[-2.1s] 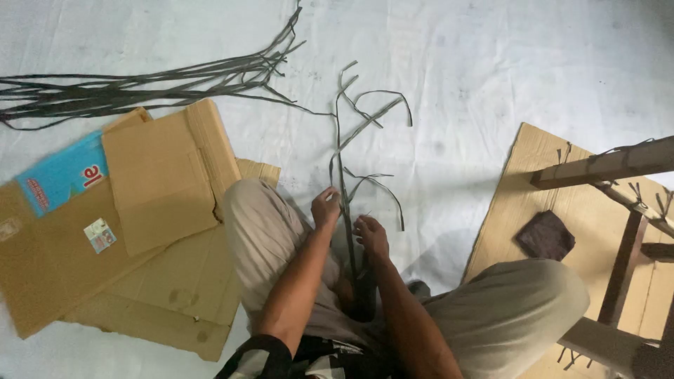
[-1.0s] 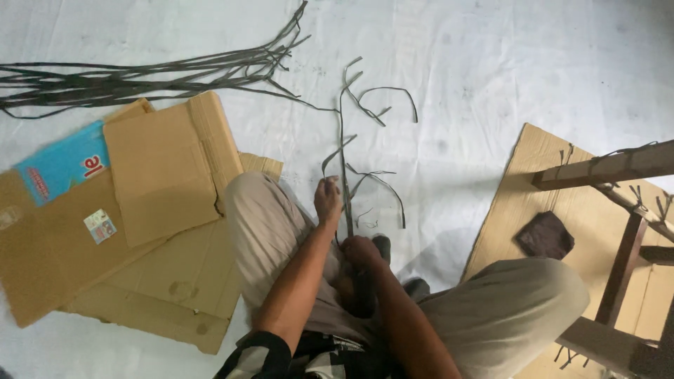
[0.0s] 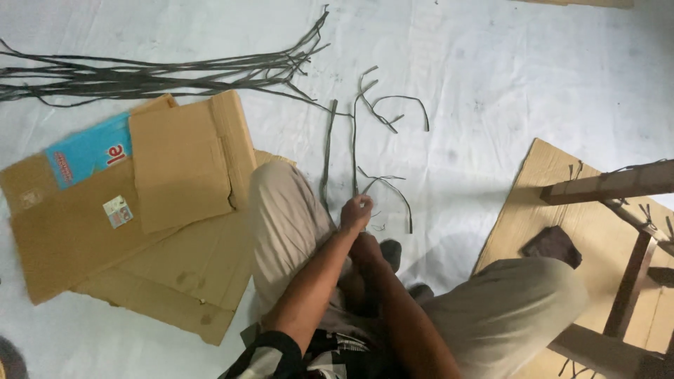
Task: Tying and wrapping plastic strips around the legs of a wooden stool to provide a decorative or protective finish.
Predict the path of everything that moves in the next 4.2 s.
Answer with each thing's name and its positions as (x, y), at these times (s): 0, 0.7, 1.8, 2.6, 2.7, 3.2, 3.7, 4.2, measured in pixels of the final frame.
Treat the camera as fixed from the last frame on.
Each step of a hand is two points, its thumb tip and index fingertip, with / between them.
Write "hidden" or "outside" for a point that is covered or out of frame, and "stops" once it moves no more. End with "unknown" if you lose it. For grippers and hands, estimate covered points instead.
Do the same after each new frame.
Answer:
long dark plastic strip: (354, 171) (354, 171) (354, 171) (354, 171) (354, 171) (354, 171) (354, 171) (334, 164)
bunch of short dark plastic strips: (386, 113) (386, 113) (386, 113) (373, 113) (374, 116) (384, 146) (387, 178) (420, 164)
short thin dark plastic strip: (395, 189) (395, 189) (395, 189) (395, 189) (395, 189) (395, 189) (399, 212) (415, 184)
left hand: (370, 201)/(370, 201) (421, 229)/(422, 224) (357, 223)/(346, 203) (357, 216)/(343, 193) (358, 216)/(344, 193) (358, 211)/(345, 188) (353, 214)/(361, 200) (341, 202)/(333, 183)
right hand: (348, 248)/(354, 252) (366, 232)/(370, 235) (379, 200)/(386, 188) (378, 149)/(372, 134) (380, 155)/(375, 140) (392, 186)/(393, 177) (394, 208)/(399, 206) (422, 176)/(421, 178)

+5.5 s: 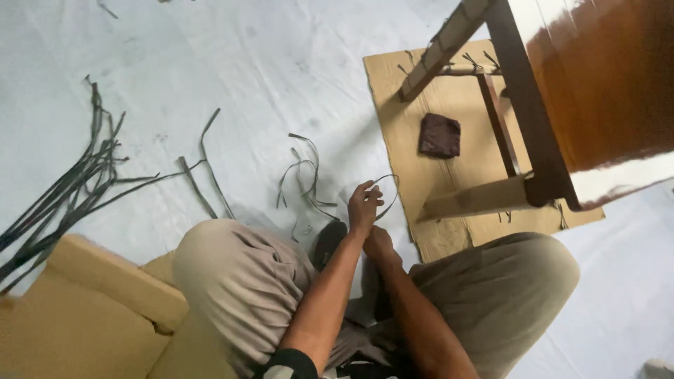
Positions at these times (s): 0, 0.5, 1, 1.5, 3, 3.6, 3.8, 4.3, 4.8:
short thin dark plastic strip: (394, 181) (400, 201) (428, 204) (442, 231) (483, 199) (496, 200) (494, 169) stops
left hand: (376, 188)/(371, 183) (426, 221)/(425, 223) (425, 195)/(419, 204) (466, 203)/(462, 160) (493, 185)/(499, 155) (497, 144)/(501, 151) (480, 136)/(486, 146) (456, 140)/(462, 152) (460, 139)/(464, 153)
right hand: (366, 240)/(367, 238) (400, 239)/(398, 242) (448, 208)/(446, 210) (467, 224)/(464, 220) (498, 182)/(499, 179) (500, 183)/(502, 180) (505, 192)/(509, 179) (489, 195)/(506, 187) (488, 182)/(499, 196)

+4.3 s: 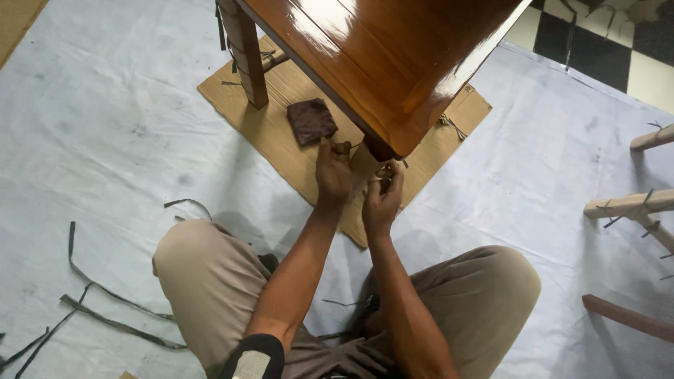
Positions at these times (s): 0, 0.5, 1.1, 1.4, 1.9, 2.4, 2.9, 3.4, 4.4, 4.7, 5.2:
short thin dark plastic strip: (363, 149) (363, 155) (367, 162) (365, 162) (367, 165) (371, 170) (367, 176) (366, 167) stops
left hand: (322, 139)/(334, 146) (318, 141)/(332, 151) (354, 160)/(354, 158) (358, 164)/(358, 163) (366, 175)/(363, 172) (374, 176)/(370, 176) (366, 184)/(364, 181) (357, 186)/(364, 180) (358, 167)/(360, 173) (363, 161)/(363, 167) (365, 167)/(364, 168)
right hand: (376, 177)/(387, 159) (367, 167)/(385, 173) (368, 165)/(387, 161) (369, 164)/(386, 160) (370, 163)/(386, 158) (375, 180)/(369, 180) (382, 182)/(379, 186) (370, 169)/(369, 175) (369, 174)/(371, 177) (372, 171)/(370, 176) (373, 169)/(371, 171)

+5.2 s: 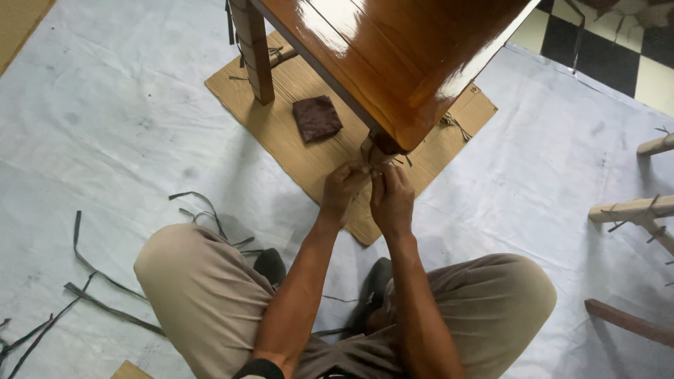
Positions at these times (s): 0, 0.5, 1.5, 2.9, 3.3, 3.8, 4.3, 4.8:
left hand: (368, 168)/(368, 169) (360, 178)/(359, 176) (352, 158)/(355, 161) (371, 166)/(356, 153) (371, 165)/(369, 159) (373, 164)/(377, 156) stops
right hand: (377, 170)/(375, 172) (374, 175)/(372, 173) (378, 170)/(379, 167) (384, 166)/(378, 163) (388, 173)/(386, 161) (380, 177)/(377, 171) (377, 176)/(374, 172) (380, 170)/(377, 166)

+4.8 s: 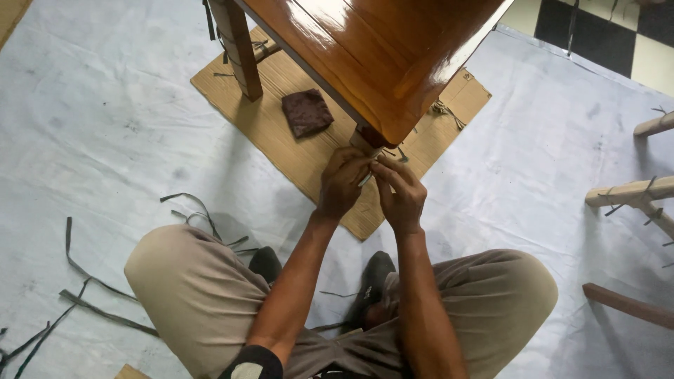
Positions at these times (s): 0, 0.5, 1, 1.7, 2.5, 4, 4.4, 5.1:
left hand: (367, 165)/(373, 158) (367, 165)/(367, 161) (368, 166)/(368, 163) (370, 169)/(373, 160) (368, 165)/(365, 160) (357, 170)/(356, 164) (363, 176)/(360, 167) (345, 192)/(343, 189)
right hand: (376, 170)/(373, 166) (375, 165)/(375, 164) (378, 167)/(380, 165) (371, 170)/(370, 170) (374, 170)/(372, 166) (390, 156)/(402, 156) (395, 159)/(410, 169) (378, 175)/(366, 178)

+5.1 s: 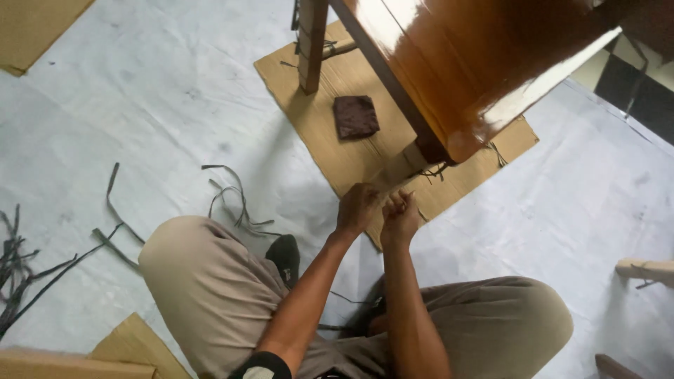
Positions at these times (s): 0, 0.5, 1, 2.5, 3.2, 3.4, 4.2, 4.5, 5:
long dark plastic strip: (126, 227) (126, 227) (126, 227) (126, 227) (160, 247) (176, 232) (136, 268) (140, 266) (143, 264)
bunch of short dark plastic strips: (232, 198) (232, 198) (232, 198) (232, 198) (232, 198) (232, 198) (232, 198) (214, 202) (195, 222)
left hand: (381, 202)/(378, 199) (300, 214)/(301, 212) (237, 245)/(231, 243) (212, 287)/(207, 289) (210, 279)/(206, 274) (225, 270)/(223, 267) (189, 275)/(173, 279) (192, 272)/(172, 274) (196, 260)/(208, 262)
right hand: (416, 193)/(403, 193) (313, 206)/(308, 209) (240, 238)/(242, 236) (208, 281)/(201, 279) (188, 259)/(190, 259) (196, 240)/(195, 243) (231, 242)/(232, 233) (232, 243)/(236, 236) (187, 278)/(189, 275)

